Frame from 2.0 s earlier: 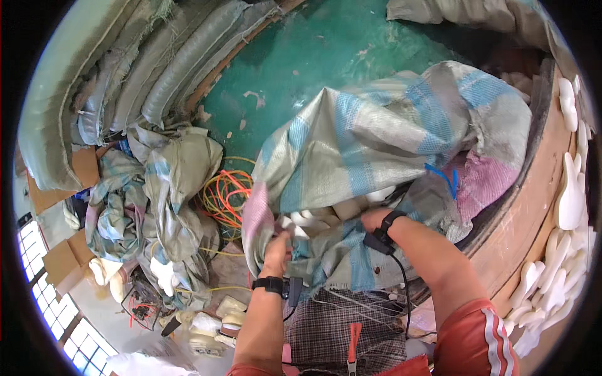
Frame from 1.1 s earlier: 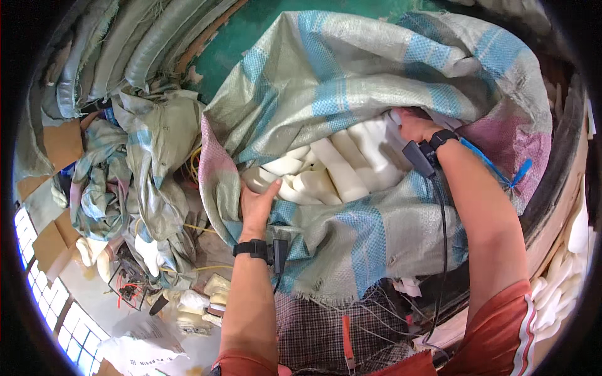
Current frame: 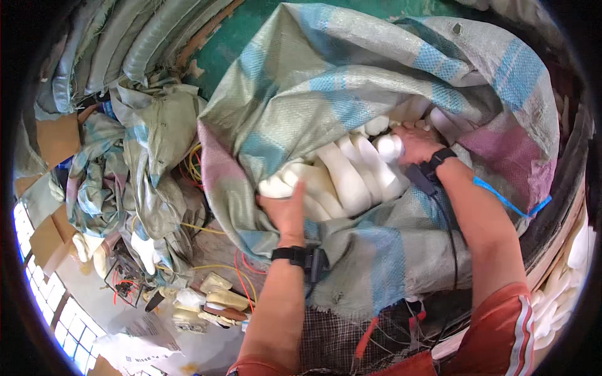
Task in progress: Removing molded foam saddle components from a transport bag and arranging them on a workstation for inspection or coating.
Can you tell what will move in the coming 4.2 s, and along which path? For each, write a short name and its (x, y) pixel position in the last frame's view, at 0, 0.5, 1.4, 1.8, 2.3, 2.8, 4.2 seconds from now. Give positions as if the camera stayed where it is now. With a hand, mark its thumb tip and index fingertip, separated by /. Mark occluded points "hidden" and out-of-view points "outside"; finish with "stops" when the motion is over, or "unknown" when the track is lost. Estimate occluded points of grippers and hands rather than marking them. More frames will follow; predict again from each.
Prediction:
long stack of foam saddles: (334, 174) (348, 183) hidden hidden hidden outside hidden
left hand: (299, 181)/(261, 187) (325, 195)/(277, 178) unknown
right hand: (407, 156)/(398, 134) (419, 182)/(411, 163) unknown

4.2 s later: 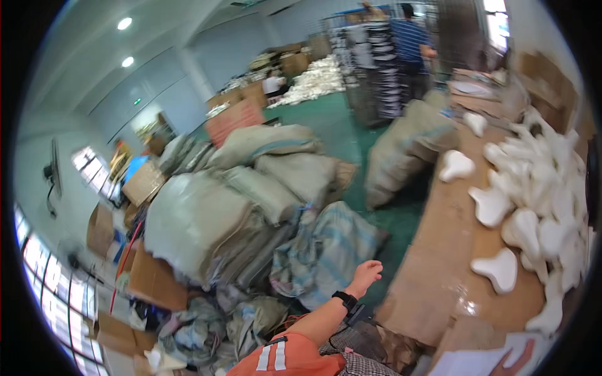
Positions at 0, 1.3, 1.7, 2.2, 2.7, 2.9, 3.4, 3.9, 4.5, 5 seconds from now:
blue-striped woven sack: (327, 254) (327, 254) (318, 269) (314, 275) (320, 311) (316, 307) (327, 288) (317, 289) (320, 291) (332, 296)
long stack of foam saddles: (340, 273) (340, 273) (340, 273) (340, 273) (340, 273) (340, 273) (340, 273) (340, 273) (340, 273) (309, 293)
left hand: (381, 266)/(381, 264) (306, 291)/(303, 289) (330, 294)/(326, 280) (339, 345)/(344, 340) outside (272, 352)/(272, 352) (322, 337)/(323, 334) (315, 300)/(314, 301) (305, 303)/(303, 304) (306, 301)/(294, 298)
right hand: (513, 346)/(530, 340) (314, 257)/(315, 256) (371, 325)/(375, 324) (341, 288)/(338, 286) (306, 357)/(308, 359) (316, 359)/(318, 361) (336, 305)/(338, 307) (337, 289)/(333, 280) (329, 272)/(327, 270) (329, 283)/(332, 282)

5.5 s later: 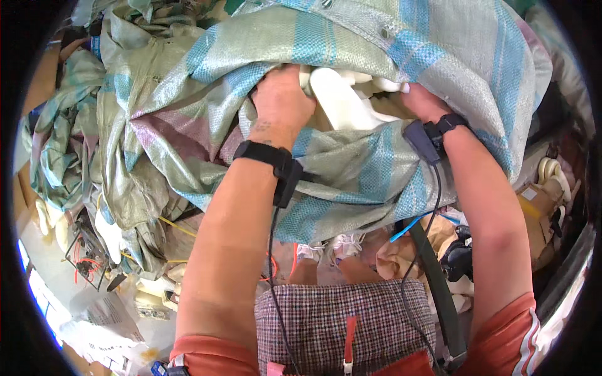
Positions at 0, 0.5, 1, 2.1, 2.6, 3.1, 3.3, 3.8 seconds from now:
blue-striped woven sack: (348, 99) (348, 99) (386, 139) hidden hidden hidden hidden hidden
long stack of foam saddles: (348, 96) (358, 102) (386, 372) hidden hidden outside outside outside
left hand: (312, 90)/(291, 63) (311, 85)/(303, 72) (263, 315)/(214, 243) unknown
right hand: (397, 89)/(401, 76) (388, 95)/(389, 84) (474, 300)/(493, 246) unknown

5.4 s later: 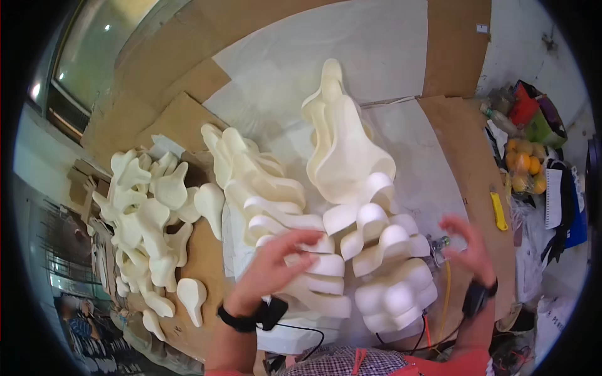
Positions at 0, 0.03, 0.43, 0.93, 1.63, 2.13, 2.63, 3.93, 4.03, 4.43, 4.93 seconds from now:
long stack of foam saddles: (367, 207) (367, 207) (368, 223) (374, 212) (380, 223) (384, 229) (375, 269) hidden hidden hidden hidden
metal spray gun: (438, 248) (438, 248) (438, 248) hidden hidden (442, 244) (469, 268) hidden hidden hidden hidden
left hand: (315, 246)/(319, 221) (324, 278)/(328, 250) (377, 297)/(367, 267) (378, 301)/(379, 273) (391, 301)/(392, 279) (383, 303)/(376, 291) (348, 351)/(348, 334) unknown
right hand: (437, 238)/(440, 207) (438, 270)/(441, 234) (390, 277)/(402, 262) (379, 185)/(380, 173) (413, 167)/(409, 165) (436, 276)/(443, 260) (460, 293)/(471, 278) outside outside outside (295, 372)/(294, 371)

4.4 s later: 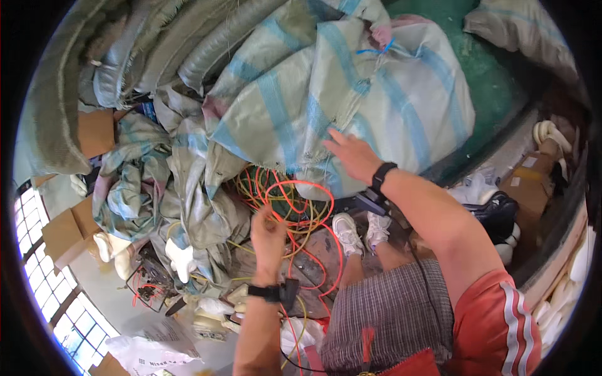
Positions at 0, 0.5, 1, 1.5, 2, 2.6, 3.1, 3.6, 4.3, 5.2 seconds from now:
blue-striped woven sack: (343, 103) (356, 126) (352, 134) (365, 160) (349, 150) (366, 144) stops
small stack of foam saddles: hidden hidden (358, 107) (358, 107) (366, 122) (354, 118) (373, 121) (386, 141) (375, 173) (387, 178)
single white foam saddle: hidden hidden hidden hidden hidden (327, 131) (324, 132) (330, 148) (339, 174) (347, 197)
left hand: (286, 218)/(275, 205) (306, 156)/(305, 134) (293, 217)/(292, 214) (357, 200)/(355, 195) (326, 192)/(322, 180) (317, 130)/(316, 130) (310, 131)/(300, 133) (311, 152)/(308, 145) (329, 177)/(312, 161) (338, 194)/(321, 180)
right hand: (349, 157)/(334, 144) (420, 211)/(421, 208) (375, 151)/(371, 143) (406, 242)/(407, 239) (365, 100)/(359, 85) (376, 138)/(361, 119) (397, 150)/(386, 128) (412, 167)/(402, 150) (384, 190)/(379, 171) (392, 170)/(377, 141)

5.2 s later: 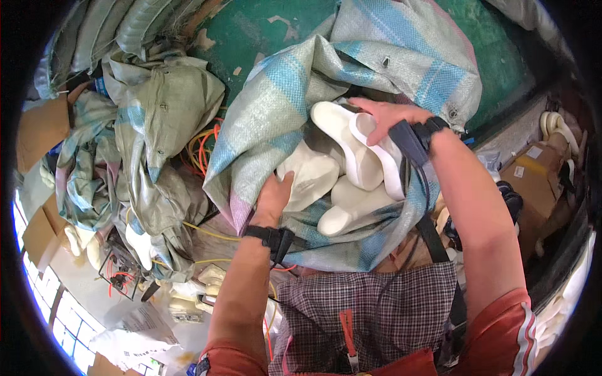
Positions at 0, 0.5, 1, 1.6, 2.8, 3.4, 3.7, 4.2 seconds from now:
small stack of foam saddles: (362, 155) (382, 52) (372, 114) (406, 127) (437, 219) hidden hidden outside
single white foam saddle: (309, 177) (269, 180) (263, 146) (297, 124) (260, 152) (442, 347) outside outside
left hand: (296, 174)/(275, 155) (247, 186)/(237, 165) (253, 159)/(237, 145) (294, 137)/(285, 127) (238, 184)/(247, 169) (477, 344)/(483, 311) unknown
right hand: (369, 145)/(350, 104) (375, 71)/(384, 41) (396, 112)/(396, 83) (422, 148)/(407, 86) (413, 279)/(440, 222) unknown

